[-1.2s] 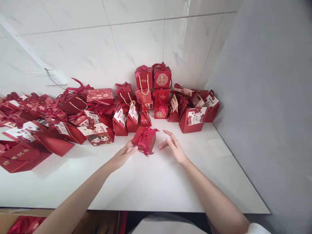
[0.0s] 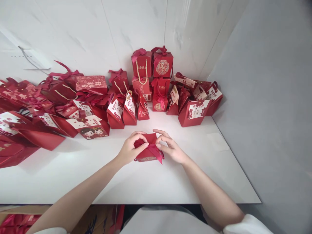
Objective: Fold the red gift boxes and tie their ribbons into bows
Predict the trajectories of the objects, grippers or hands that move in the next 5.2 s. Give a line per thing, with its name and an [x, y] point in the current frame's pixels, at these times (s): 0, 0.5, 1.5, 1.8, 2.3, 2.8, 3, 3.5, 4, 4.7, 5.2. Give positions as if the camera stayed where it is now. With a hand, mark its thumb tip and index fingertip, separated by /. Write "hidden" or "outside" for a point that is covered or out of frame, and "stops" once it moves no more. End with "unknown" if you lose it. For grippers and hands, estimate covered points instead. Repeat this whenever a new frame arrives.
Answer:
red gift box with gold emblem and ribbon bow: [149, 148] [154, 162] [157, 158] [157, 158] [154, 156] [150, 157] [149, 156] [147, 156] [146, 155] [146, 147] [145, 147]
left hand: [148, 143]/[147, 144] [155, 158]/[154, 159] [146, 155]/[145, 157] [145, 159]/[145, 158] [147, 157]/[144, 160] [145, 147]/[142, 155] [143, 145]/[143, 152] [147, 151]/[136, 149] [148, 153]/[137, 150] [144, 140]/[142, 140] [145, 142]/[143, 143]
right hand: [157, 145]/[157, 148] [157, 144]/[162, 155] [158, 142]/[161, 147] [158, 142]/[161, 147] [156, 143]/[159, 147] [150, 168]/[149, 164] [147, 164]/[142, 157] [156, 166]/[153, 169] [155, 170]/[153, 172] [161, 143]/[156, 142] [154, 151]/[150, 142]

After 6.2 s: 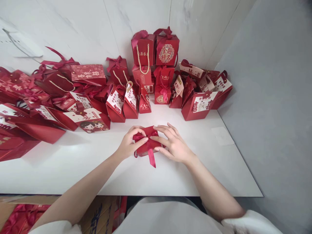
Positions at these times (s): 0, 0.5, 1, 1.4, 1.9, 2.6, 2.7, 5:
red gift box with gold emblem and ribbon bow: [147, 142] [151, 144] [152, 148] [151, 147] [152, 146] [155, 141] [155, 139] [164, 120]
left hand: [147, 138]/[145, 137] [151, 141]/[149, 141] [152, 143]/[151, 144] [151, 140]/[150, 131] [146, 134]/[147, 128] [147, 155]/[150, 132] [148, 152]/[148, 128] [160, 132]/[155, 115]
right hand: [155, 148]/[152, 137] [156, 135]/[157, 138] [153, 133]/[154, 136] [158, 131]/[157, 128] [160, 131]/[157, 128] [165, 157]/[161, 124] [164, 149]/[161, 122] unknown

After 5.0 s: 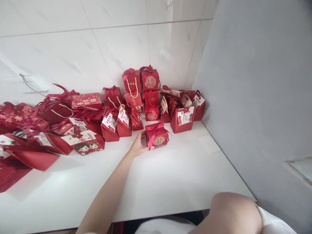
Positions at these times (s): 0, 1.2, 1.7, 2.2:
left hand: [153, 148]/[148, 131] [153, 147]/[148, 131] [142, 134]/[143, 127] [145, 133]/[146, 128]

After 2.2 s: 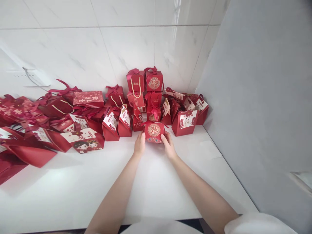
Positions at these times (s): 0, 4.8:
red gift box with gold emblem and ribbon bow: [154, 133] [149, 129]
left hand: [147, 134]/[148, 129] [138, 131]/[151, 131]
right hand: [163, 134]/[162, 130] [163, 127]/[160, 114]

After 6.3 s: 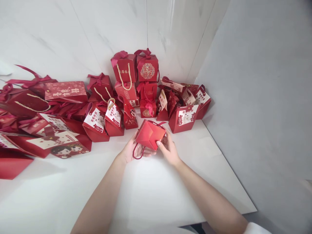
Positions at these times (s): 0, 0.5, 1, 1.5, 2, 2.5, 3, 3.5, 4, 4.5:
red gift box with gold emblem and ribbon bow: [150, 135] [151, 135] [145, 133] [142, 136] [140, 135] [148, 136] [149, 133] [147, 134] [149, 141] [144, 153]
left hand: [138, 132]/[155, 138] [138, 131]/[155, 139] [134, 132]/[142, 131] [128, 131]/[139, 131] [134, 134]/[136, 130] [140, 140]/[140, 128] [141, 138]/[144, 130] [153, 147]/[129, 124] [129, 135]/[132, 122] [141, 167]/[144, 135]
right hand: [157, 142]/[162, 128] [157, 142]/[162, 128] [158, 144]/[158, 129] [153, 155]/[156, 133] [153, 150]/[158, 129] [157, 144]/[161, 126] [164, 133]/[157, 133] [163, 133]/[159, 127] [162, 136]/[160, 129] [162, 138]/[160, 134]

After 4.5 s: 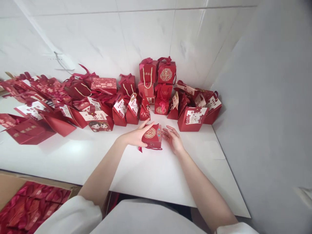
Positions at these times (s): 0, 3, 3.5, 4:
right hand: [168, 129]/[168, 127] [163, 134]/[161, 134] [160, 134]/[159, 135] [161, 108]/[163, 103]

